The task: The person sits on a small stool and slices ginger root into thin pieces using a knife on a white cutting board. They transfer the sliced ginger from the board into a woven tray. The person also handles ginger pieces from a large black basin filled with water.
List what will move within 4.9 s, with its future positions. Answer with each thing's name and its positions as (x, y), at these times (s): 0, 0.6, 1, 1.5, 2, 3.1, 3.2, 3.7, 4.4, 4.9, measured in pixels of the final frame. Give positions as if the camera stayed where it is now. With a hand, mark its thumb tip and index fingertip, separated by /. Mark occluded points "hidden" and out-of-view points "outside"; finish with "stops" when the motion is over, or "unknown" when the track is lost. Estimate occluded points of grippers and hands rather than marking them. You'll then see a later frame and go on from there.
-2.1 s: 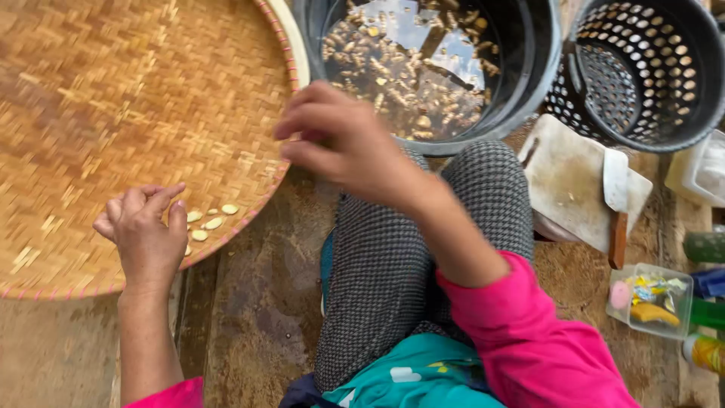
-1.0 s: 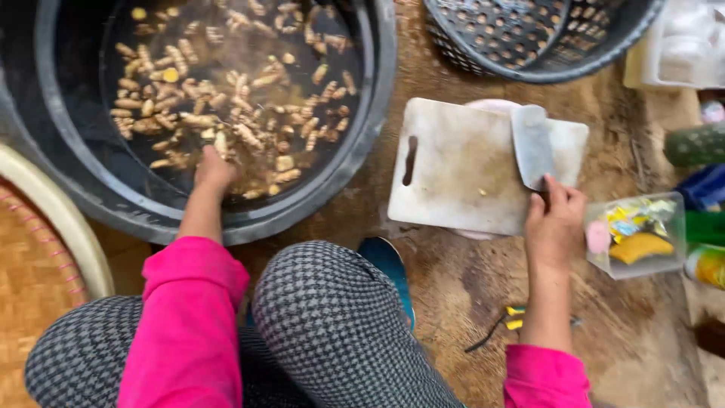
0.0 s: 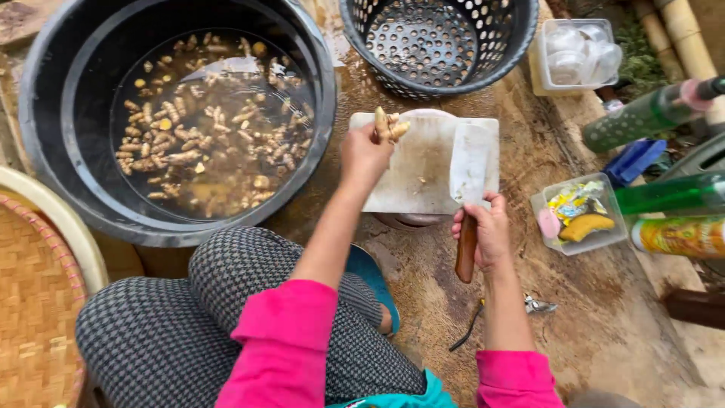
cleaver knife with wooden handle: (470, 198) (447, 215) (449, 213) (442, 210) (438, 204) (452, 212) (460, 205) (443, 187) (438, 177) (435, 184)
long knobby ginger root: (387, 127) (420, 169) (421, 169) (419, 169) (417, 169) (424, 177) (427, 172) (425, 175) stops
left hand: (390, 139)/(389, 128) (421, 182)/(416, 164) (419, 183)/(417, 165) (420, 182)/(419, 164) (420, 182)/(420, 167) (422, 177)/(425, 174) (423, 183)/(425, 173) (427, 185)/(427, 174) (425, 174)/(428, 176) (427, 172)/(427, 179)
right hand: (466, 205)/(477, 196) (452, 234)/(460, 196) (456, 232)/(464, 192) (449, 231)/(455, 188) (445, 222)/(448, 180) (463, 225)/(459, 184) (461, 220)/(464, 181) (446, 199)/(455, 167) (440, 191)/(448, 191) (434, 193)/(444, 191)

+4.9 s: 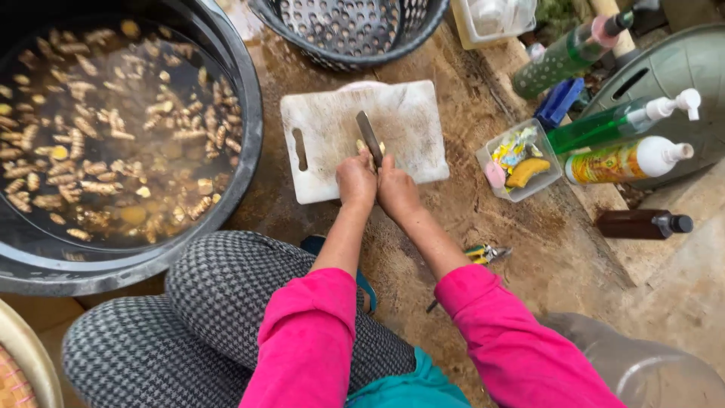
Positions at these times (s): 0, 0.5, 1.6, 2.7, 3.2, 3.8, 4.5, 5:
cleaver knife with wooden handle: (377, 159) (388, 150) (382, 162) (425, 150) (402, 163) (384, 165) (375, 158) (383, 164)
long knobby ginger root: (364, 152) (363, 144) (345, 134) (339, 110) (329, 124) stops
small ginger knob: hidden hidden hidden (378, 132) (367, 138) (368, 155) stops
left hand: (367, 148)/(369, 155) (367, 157)/(360, 146) (347, 149)/(339, 150) (329, 124)/(338, 105) (367, 142)/(365, 138) (366, 158)/(362, 158) stops
right hand: (378, 167)/(388, 163) (388, 148)/(391, 152) (384, 166)/(390, 159) (423, 155)/(432, 153) (402, 173)/(411, 169) (386, 177)/(395, 175) (378, 172)/(386, 170) (385, 176)/(394, 175)

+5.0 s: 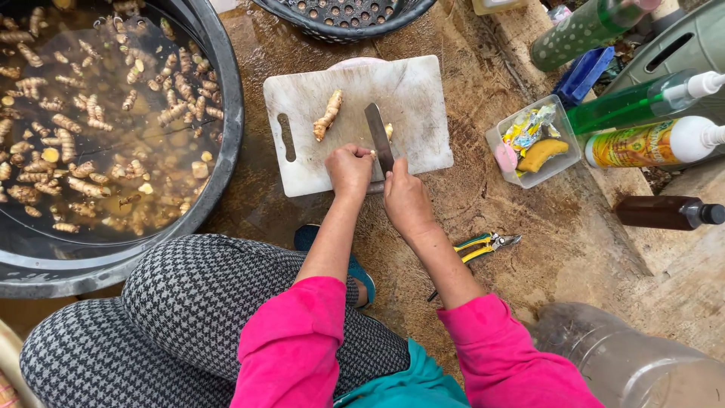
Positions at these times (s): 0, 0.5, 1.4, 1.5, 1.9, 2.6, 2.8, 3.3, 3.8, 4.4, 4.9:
cleaver knife with wooden handle: (385, 159) (376, 143) (374, 142) (376, 139) (383, 156) (373, 145) (378, 144) stops
right hand: (387, 172)/(396, 170) (378, 159)/(388, 160) (376, 156)/(386, 155) (378, 149)/(386, 147) (384, 166)/(394, 166) (378, 155)/(386, 154) (381, 154)/(390, 152) (382, 164)/(392, 163) (381, 161)/(391, 161) (386, 152)/(395, 153) (381, 159)/(390, 159)

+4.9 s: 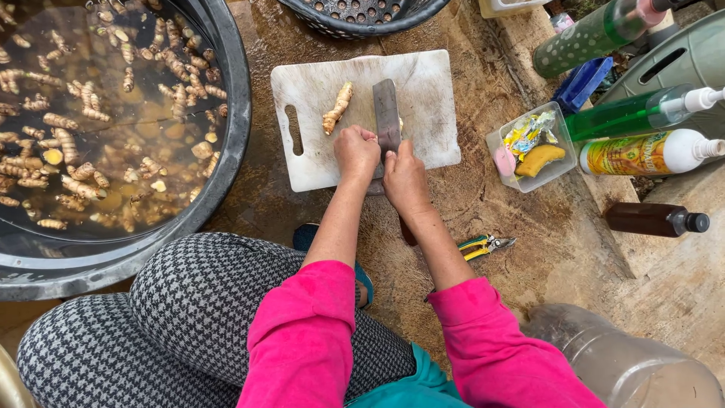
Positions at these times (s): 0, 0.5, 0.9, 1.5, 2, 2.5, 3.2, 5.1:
cleaver knife with wooden handle: (389, 143) (388, 141) (385, 134) (425, 167) (389, 192) (388, 196) (374, 187) (413, 140)
bunch of thin ginger slices: hidden hidden hidden (390, 140) (379, 136) (376, 143) (364, 137) hidden
left hand: (372, 140)/(372, 140) (369, 139)/(372, 140) (371, 139)/(372, 138) (370, 133)/(374, 133) (367, 139)/(371, 131) (350, 133)/(360, 129) (349, 144)/(356, 132) outside
right hand: (389, 152)/(398, 153) (388, 151)/(398, 152) (385, 143)/(395, 142) (429, 159)/(424, 164) (390, 183)/(388, 187) (389, 191)/(386, 194) (374, 176)/(372, 179) (406, 136)/(406, 134)

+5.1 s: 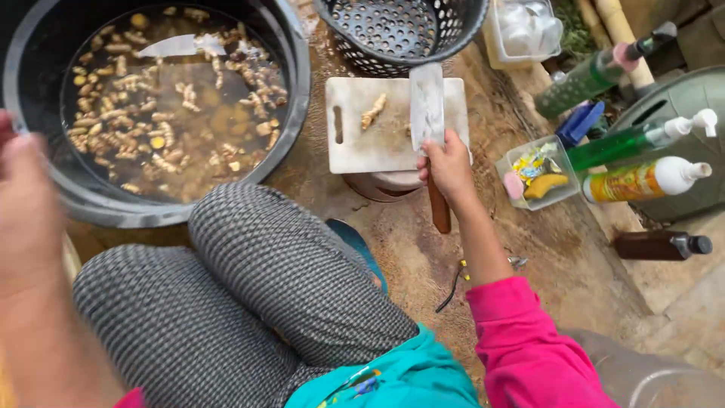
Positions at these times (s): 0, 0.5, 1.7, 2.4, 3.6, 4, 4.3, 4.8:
cleaver knife with wooden handle: (429, 144) (433, 170) (407, 147) (408, 145) (402, 138) (403, 138) (401, 138) (409, 140)
short plump ginger piece: (408, 129) (411, 127) (393, 137) stops
left hand: (52, 161)/(47, 152) (402, 132)/(404, 131) (390, 138)/(387, 138) (386, 139)/(388, 138) (388, 138)/(388, 137) stops
right hand: (423, 140)/(423, 139) (431, 171)/(431, 174) (409, 158)/(417, 157) (411, 157)/(418, 158) (404, 152)/(412, 152) (404, 149)/(410, 150) (402, 150)/(410, 149) (407, 150)/(416, 150)

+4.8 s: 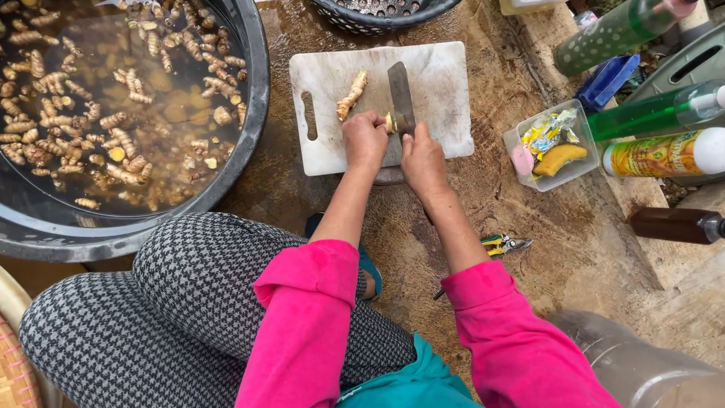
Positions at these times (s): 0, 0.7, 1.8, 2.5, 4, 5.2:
cleaver knife with wooden handle: (406, 125) (398, 124) (395, 126) (397, 121) (410, 129) (604, 55)
short plump ginger piece: (386, 125) (387, 122) (384, 123) (387, 127) (391, 126) (420, 136)
right hand: (404, 137)/(414, 136) (399, 140)/(407, 139) (396, 141)/(404, 142) (396, 129)/(403, 129) (408, 126)/(413, 128) (618, 24)/(616, 13)

